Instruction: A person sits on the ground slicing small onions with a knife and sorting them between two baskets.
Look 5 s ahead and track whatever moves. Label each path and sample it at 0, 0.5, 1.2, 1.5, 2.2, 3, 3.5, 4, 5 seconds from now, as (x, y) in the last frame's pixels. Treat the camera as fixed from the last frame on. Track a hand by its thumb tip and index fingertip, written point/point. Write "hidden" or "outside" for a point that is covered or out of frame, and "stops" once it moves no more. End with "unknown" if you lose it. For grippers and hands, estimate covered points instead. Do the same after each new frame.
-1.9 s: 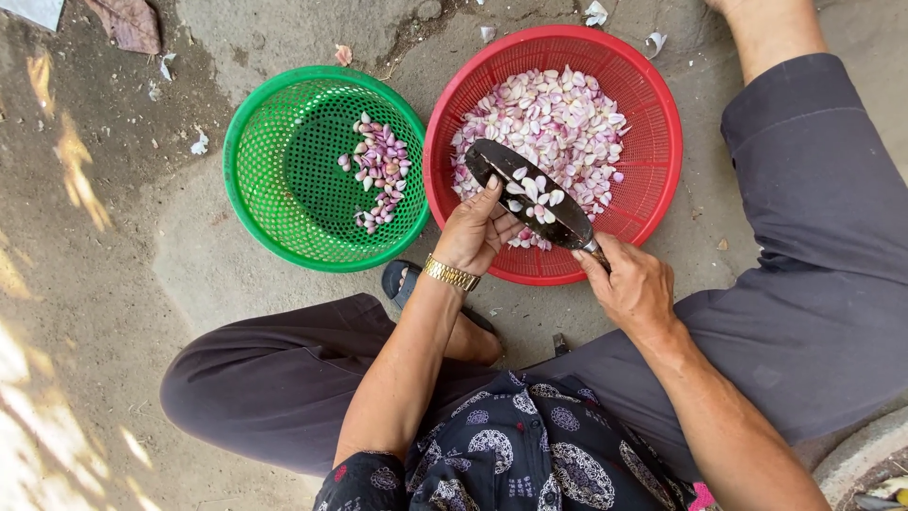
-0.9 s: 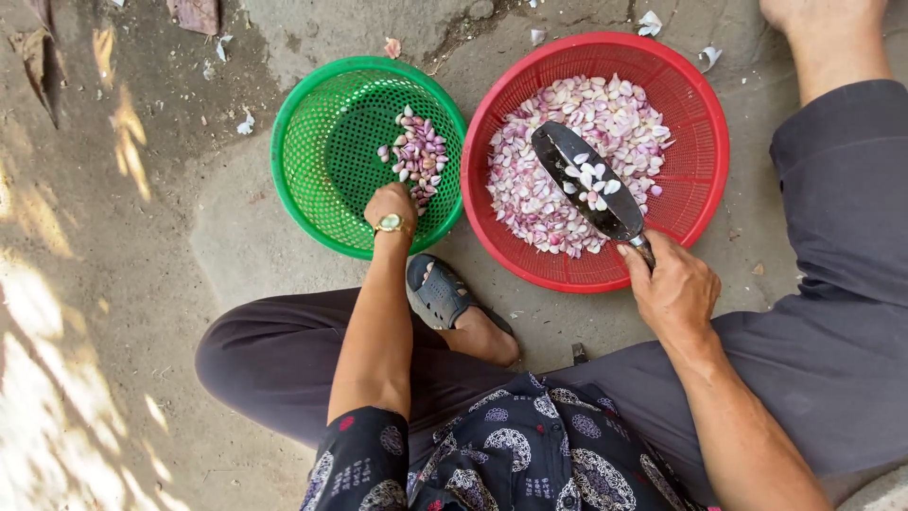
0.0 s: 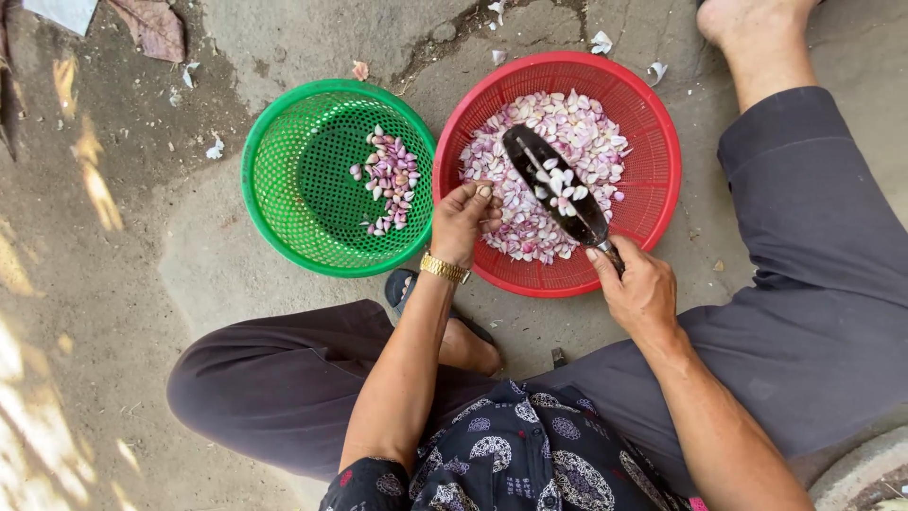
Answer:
black slotted slicing knife: (562, 193) (553, 202) (555, 195) (552, 198) (544, 210) (564, 191) (560, 190) (548, 200) (540, 210)
small peeled shallot: (484, 190) (491, 196) (530, 208) (521, 206) (517, 207) hidden hidden hidden hidden
left hand: (484, 190)/(487, 185) (491, 193)/(497, 187) (518, 202)/(538, 209) (514, 201)/(533, 208) (506, 195)/(521, 198) (539, 224)/(537, 218) (397, 221)/(396, 221) (444, 169)/(450, 172) (504, 194)/(515, 204)
right hand: (592, 255)/(601, 245) (588, 259)/(597, 247) (587, 251)/(596, 245) (592, 250)/(589, 248) (586, 262)/(587, 258) (591, 248)/(601, 242) (593, 250)/(603, 245) (581, 255)/(592, 248) (583, 262)/(587, 254)

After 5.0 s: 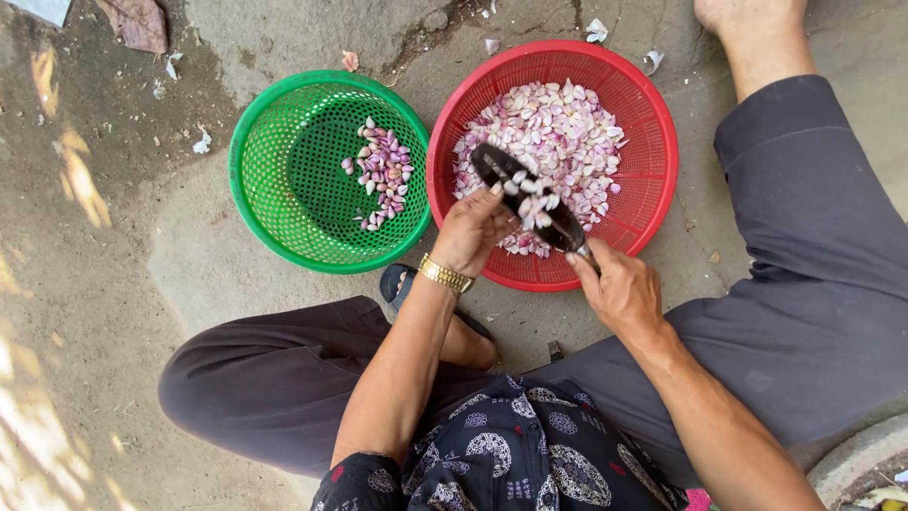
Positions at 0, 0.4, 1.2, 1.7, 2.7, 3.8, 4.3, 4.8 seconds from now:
black slotted slicing knife: (535, 204) (536, 209) (536, 202) (561, 178) (542, 195) (536, 205) (531, 205) (546, 192)
left hand: (499, 189)/(510, 198) (500, 191)/(510, 195) (501, 184)/(511, 196) (453, 181)/(451, 180) (457, 173)/(456, 167) (495, 186)/(509, 201) (489, 184)/(503, 192) (444, 164)/(445, 170)
right hand: (578, 257)/(583, 249) (576, 265)/(585, 253) (575, 258)/(585, 243) (590, 240)/(604, 230) (576, 253)/(590, 240) (575, 260)/(585, 248) (572, 260)/(581, 248) (578, 252)/(587, 245)

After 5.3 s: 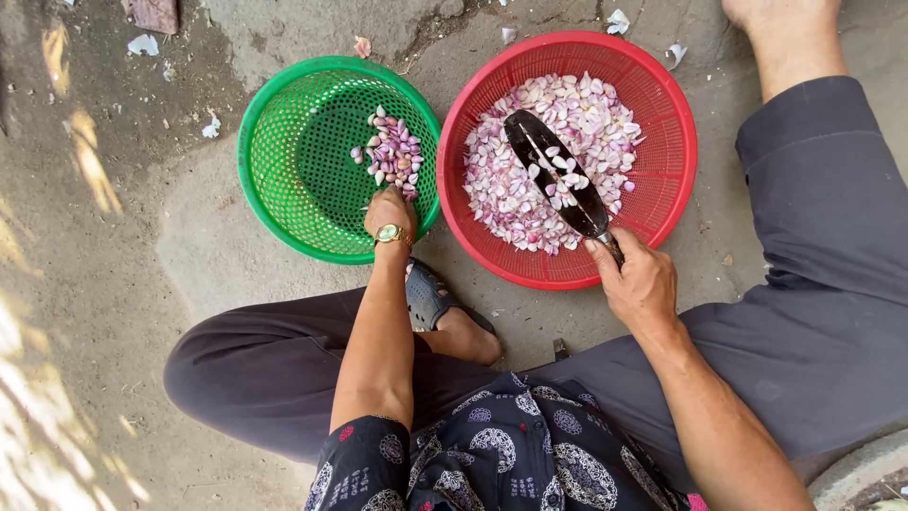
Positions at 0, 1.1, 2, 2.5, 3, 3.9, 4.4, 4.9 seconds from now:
black slotted slicing knife: (563, 182) (552, 196) (565, 183) (548, 202) (579, 173) (558, 193) (551, 190) (563, 183)
left hand: (411, 200)/(399, 203) (509, 173)/(533, 185) (527, 188)/(541, 198) (508, 173)/(525, 190) (464, 169)/(460, 165) (473, 156)/(476, 156) (512, 177)/(536, 187) (525, 180)/(538, 180)
right hand: (593, 247)/(604, 241) (584, 254)/(596, 241) (600, 243)/(606, 237) (588, 260)/(597, 246) (607, 239)/(621, 230) (590, 252)/(603, 239) (589, 245)/(595, 235) (595, 242)/(605, 233)

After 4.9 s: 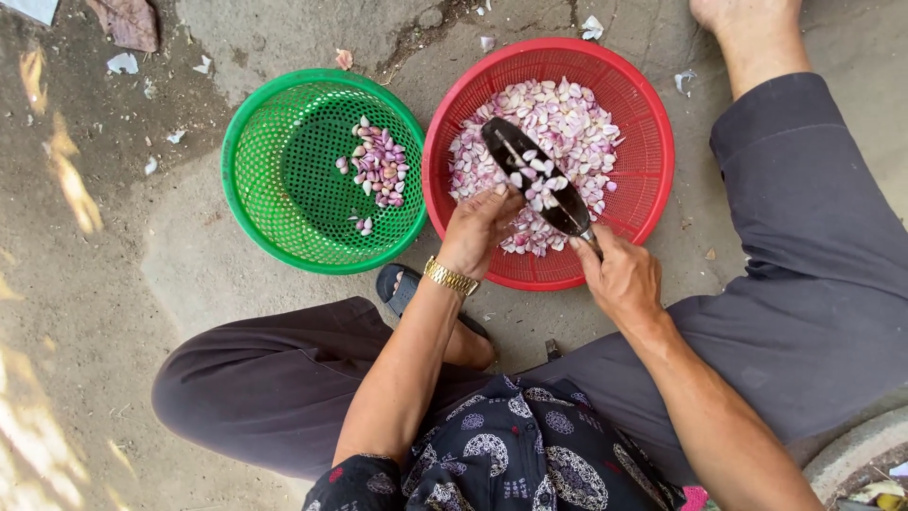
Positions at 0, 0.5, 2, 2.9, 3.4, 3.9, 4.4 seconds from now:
black slotted slicing knife: (543, 186) (528, 202) (549, 176) (544, 185) (528, 205) (530, 204) (537, 201)
left hand: (505, 184)/(519, 184) (491, 176)/(497, 171) (368, 200)/(372, 201) (468, 177)/(474, 176) (481, 179)/(494, 190) (488, 187)/(497, 180) (465, 169)/(490, 187)
right hand: (578, 242)/(587, 233) (568, 257)/(577, 243) (579, 238)/(590, 231) (576, 243)/(586, 235) (567, 257)/(576, 246) stops

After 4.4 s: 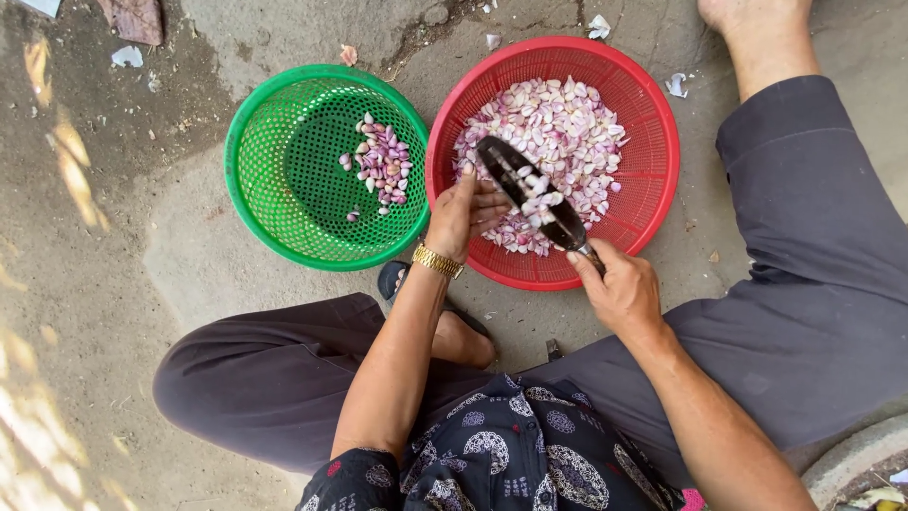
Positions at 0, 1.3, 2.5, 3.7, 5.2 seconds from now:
black slotted slicing knife: (539, 202) (555, 179) (533, 211) (531, 214) (543, 184)
left hand: (467, 168)/(492, 186) (462, 183)/(456, 184) (485, 189)/(497, 188) (487, 188)/(498, 189) (552, 200)/(540, 186)
right hand: (575, 258)/(581, 249) (586, 251)/(588, 249) (574, 265)/(584, 251) (574, 269)/(579, 257) (586, 245)/(598, 218)

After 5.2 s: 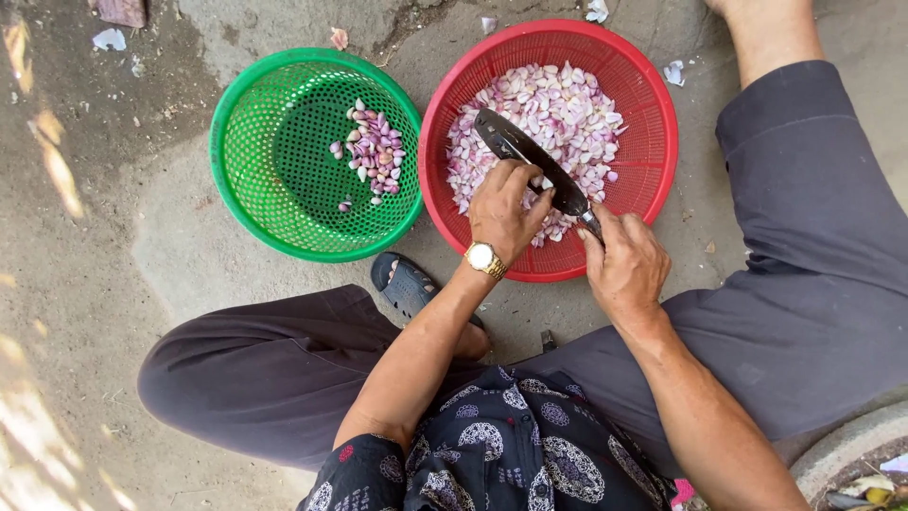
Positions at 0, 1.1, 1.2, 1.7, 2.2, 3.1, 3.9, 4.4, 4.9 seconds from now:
black slotted slicing knife: (541, 170) (549, 159) (550, 161) (552, 159) (526, 198) (541, 181) (542, 176) (557, 173) (534, 188)
small peeled shallot: hidden hidden hidden hidden hidden (515, 185) (531, 196) (488, 160) (505, 170)
left hand: (550, 187)/(538, 173) (382, 191)/(381, 186) (388, 195)/(381, 188) (373, 149)/(380, 152) (453, 149)/(489, 154) (513, 175)/(528, 178) (522, 196)/(519, 190) (474, 160)/(494, 150) (490, 167)/(503, 166)
right hand: (583, 233)/(596, 207) (585, 232)/(601, 208) (585, 234)/(600, 210) (581, 226)/(586, 218) (565, 249)/(573, 240) (572, 240)/(584, 236) (575, 235)/(586, 230) (582, 237)/(591, 234) (572, 242)/(581, 239)

